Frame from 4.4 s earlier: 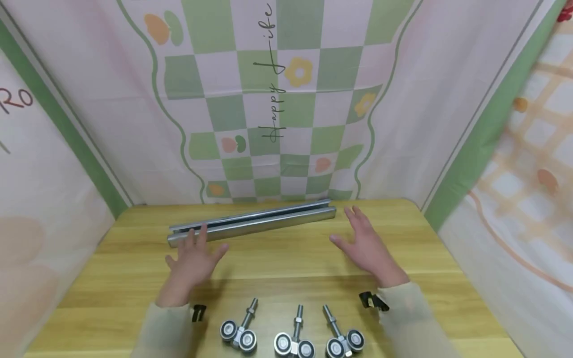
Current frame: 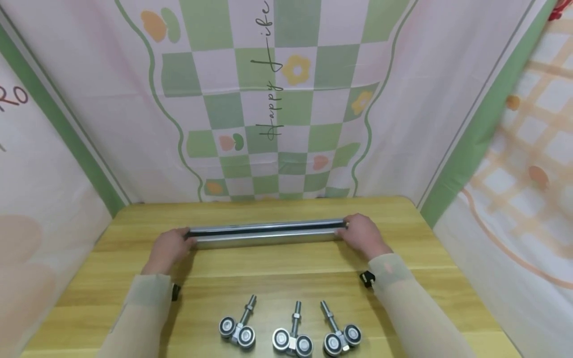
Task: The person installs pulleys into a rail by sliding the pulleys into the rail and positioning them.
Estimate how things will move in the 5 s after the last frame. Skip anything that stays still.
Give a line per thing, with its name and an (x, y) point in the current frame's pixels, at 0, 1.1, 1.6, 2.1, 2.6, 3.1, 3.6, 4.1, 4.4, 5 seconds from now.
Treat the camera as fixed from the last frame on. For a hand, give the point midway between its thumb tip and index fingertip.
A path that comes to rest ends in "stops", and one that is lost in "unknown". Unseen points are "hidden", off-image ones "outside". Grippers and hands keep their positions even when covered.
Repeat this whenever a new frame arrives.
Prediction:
right hand: (353, 226) (355, 230) (355, 231) (359, 228) (351, 251) (334, 291) (335, 312) (334, 311) (338, 308) (340, 299)

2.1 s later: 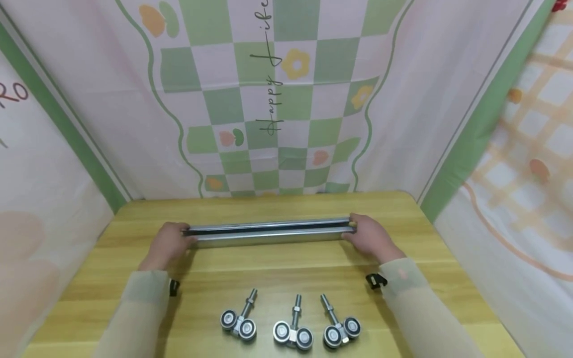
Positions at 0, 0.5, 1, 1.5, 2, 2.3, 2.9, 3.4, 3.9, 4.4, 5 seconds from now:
four-wheel metal pulley with bolt: (338, 328) (338, 328) (338, 328) (338, 328) (339, 328) (340, 326) (339, 321) (340, 321) (341, 314) (343, 310) (345, 301)
right hand: (359, 224) (351, 246) (334, 286) (335, 306) (334, 305) (338, 302) (340, 293) (342, 302) (346, 287) (348, 285) (350, 283)

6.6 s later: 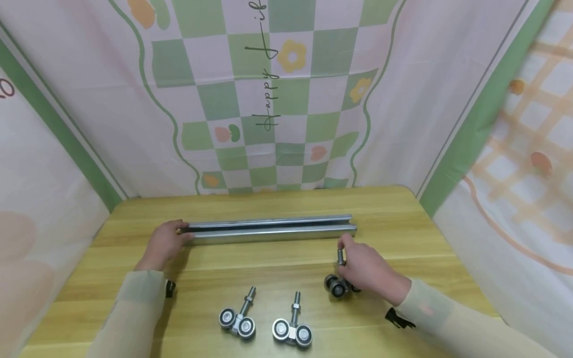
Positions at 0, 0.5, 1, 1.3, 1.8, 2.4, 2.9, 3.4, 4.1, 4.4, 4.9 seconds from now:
four-wheel metal pulley with bolt: (341, 281) (344, 286) (346, 286) (349, 284) (354, 275) (356, 271) (360, 268) (369, 261) (375, 255) (382, 249) (389, 243)
right hand: (350, 258) (353, 271) (360, 277) (363, 274) (369, 265) (371, 259) (377, 254) (385, 247) (391, 245) (400, 238) (407, 229)

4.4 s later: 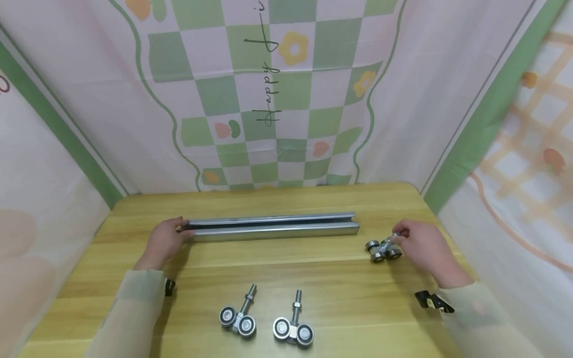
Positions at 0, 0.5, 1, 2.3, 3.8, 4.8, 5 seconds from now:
four-wheel metal pulley with bolt: (385, 248) (392, 242) (392, 241) (380, 222) (367, 222) (362, 221) (358, 220)
right hand: (404, 237) (411, 228) (411, 230) (398, 210) (381, 206) (375, 206) (371, 206)

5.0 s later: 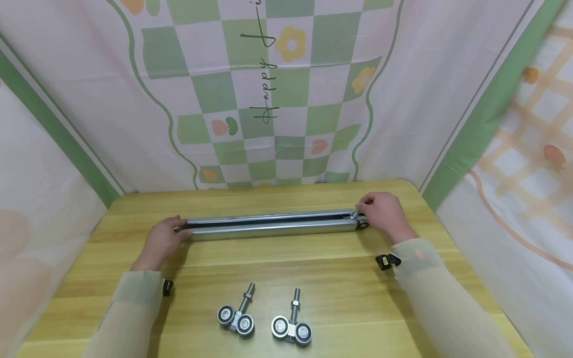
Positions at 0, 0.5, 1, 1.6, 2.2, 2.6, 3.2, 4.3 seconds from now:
four-wheel metal pulley with bolt: (357, 218) (355, 218) (351, 217) (341, 215) (333, 215) (327, 215) (321, 215) (295, 217)
right hand: (370, 204) (367, 206) (363, 206) (355, 206) (345, 207) (340, 207) (334, 208) (308, 212)

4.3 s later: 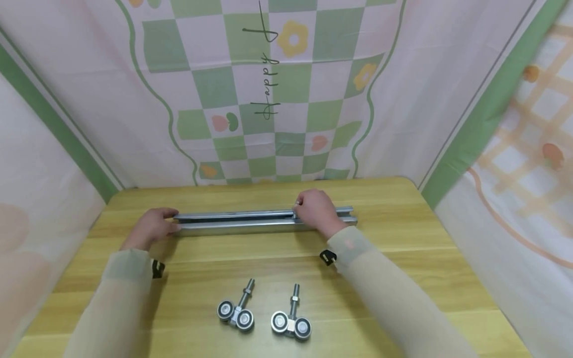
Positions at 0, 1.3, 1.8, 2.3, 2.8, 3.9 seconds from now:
four-wheel metal pulley with bolt: (295, 214) (276, 214) (261, 213) (256, 214) (248, 215) (223, 217)
right hand: (308, 209) (291, 210) (274, 209) (271, 209) (263, 211) (235, 213)

